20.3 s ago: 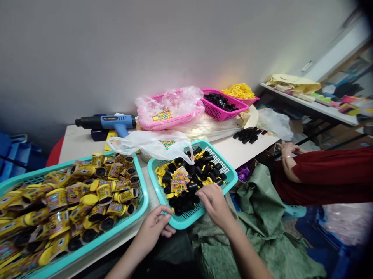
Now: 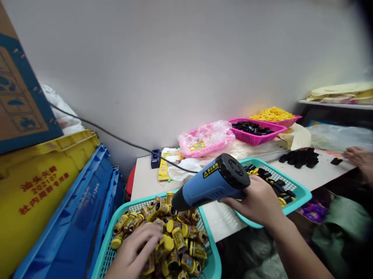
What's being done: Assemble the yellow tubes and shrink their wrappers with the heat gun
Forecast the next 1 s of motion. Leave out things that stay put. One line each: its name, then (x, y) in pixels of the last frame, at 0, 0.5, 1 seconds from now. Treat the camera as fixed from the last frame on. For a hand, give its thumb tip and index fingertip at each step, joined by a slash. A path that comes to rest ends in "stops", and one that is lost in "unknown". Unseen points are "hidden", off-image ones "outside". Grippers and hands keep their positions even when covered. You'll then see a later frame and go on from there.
blue and black heat gun: (213, 183) (223, 184) (194, 174)
left hand: (161, 222)/(166, 224) (146, 228)/(140, 205) (104, 245)/(103, 241)
right hand: (222, 194)/(233, 189) (229, 192)/(237, 193) (197, 184)/(210, 183)

